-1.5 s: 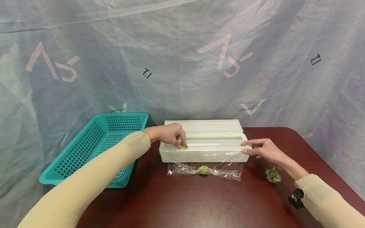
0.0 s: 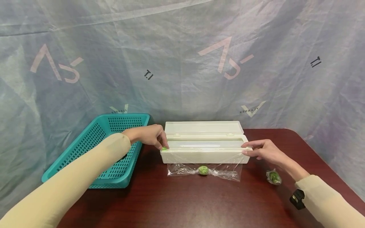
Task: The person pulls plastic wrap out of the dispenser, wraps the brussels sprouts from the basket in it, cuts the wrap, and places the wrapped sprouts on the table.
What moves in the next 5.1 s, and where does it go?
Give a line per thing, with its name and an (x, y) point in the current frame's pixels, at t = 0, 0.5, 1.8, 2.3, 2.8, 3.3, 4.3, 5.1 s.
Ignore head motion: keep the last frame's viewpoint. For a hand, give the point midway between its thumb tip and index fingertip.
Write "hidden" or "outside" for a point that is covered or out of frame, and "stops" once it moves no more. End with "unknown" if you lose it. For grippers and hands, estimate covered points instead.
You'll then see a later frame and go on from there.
left hand: (166, 150) (177, 152) (170, 154) (169, 157) (168, 162) (169, 165) (176, 167) (201, 169)
right hand: (244, 149) (244, 149) (244, 153) (244, 154) (245, 158) (244, 165) (236, 169) (211, 176)

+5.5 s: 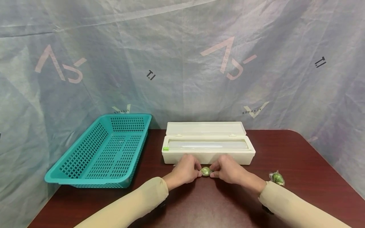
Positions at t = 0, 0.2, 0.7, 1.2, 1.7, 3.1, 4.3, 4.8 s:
brussels sprout: (206, 172) (205, 174) (204, 177) (203, 185) (202, 190) (203, 193) stops
clear plastic wrap sheet: (206, 172) (205, 174) (204, 177) (203, 185) (202, 190) (204, 196) (203, 185) (202, 182)
left hand: (201, 174) (200, 177) (198, 178) (197, 185) (198, 187) (204, 192) stops
right hand: (210, 177) (210, 179) (210, 181) (210, 193) (209, 201) (211, 209) (203, 191) (201, 188)

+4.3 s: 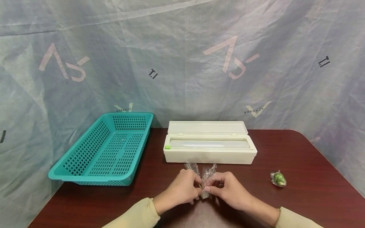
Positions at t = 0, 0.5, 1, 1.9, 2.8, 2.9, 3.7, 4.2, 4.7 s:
clear plastic wrap sheet: (204, 184) (203, 181) (202, 180) (201, 180) (201, 179) (202, 179) (204, 186) (203, 195) (202, 198)
right hand: (204, 190) (203, 187) (203, 189) (204, 187) (201, 178) (203, 176) (206, 180) (207, 200) (206, 203)

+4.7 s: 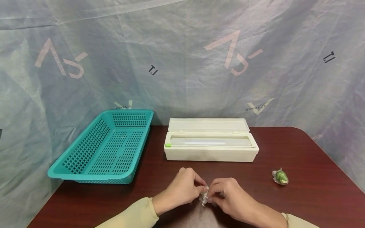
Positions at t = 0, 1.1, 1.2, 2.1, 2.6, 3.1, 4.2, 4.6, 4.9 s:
clear plastic wrap sheet: (204, 197) (205, 189) stops
right hand: (208, 202) (207, 189) (207, 188) (208, 189) (206, 189) (204, 191) stops

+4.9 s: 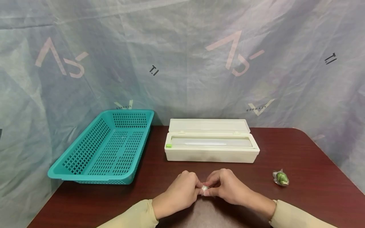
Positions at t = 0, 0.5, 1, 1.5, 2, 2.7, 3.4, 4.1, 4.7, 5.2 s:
brussels sprout: (205, 190) (205, 191) (206, 191) (206, 190) (207, 186) (207, 191) (207, 192) (208, 192) (225, 188) (244, 184)
clear plastic wrap sheet: (205, 190) (205, 191) (206, 191) (206, 190) (207, 187) (207, 192) (207, 193) (208, 193) (225, 188) (243, 184)
left hand: (206, 192) (206, 192) (205, 190) (206, 190) (206, 188) (207, 193) (205, 195) (207, 196) (220, 190) (236, 189)
right hand: (202, 193) (205, 190) (206, 192) (208, 191) (210, 187) (206, 193) (206, 196) (206, 196) (225, 190) (243, 186)

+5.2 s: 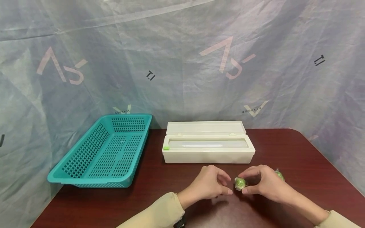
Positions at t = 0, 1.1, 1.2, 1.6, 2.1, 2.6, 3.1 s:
brussels sprout: (240, 184) (254, 178) stops
clear plastic wrap sheet: (240, 184) (254, 178) stops
left hand: (232, 189) (248, 193) (247, 193) (247, 193) (246, 193) (245, 190) (245, 190)
right hand: (239, 186) (255, 180) stops

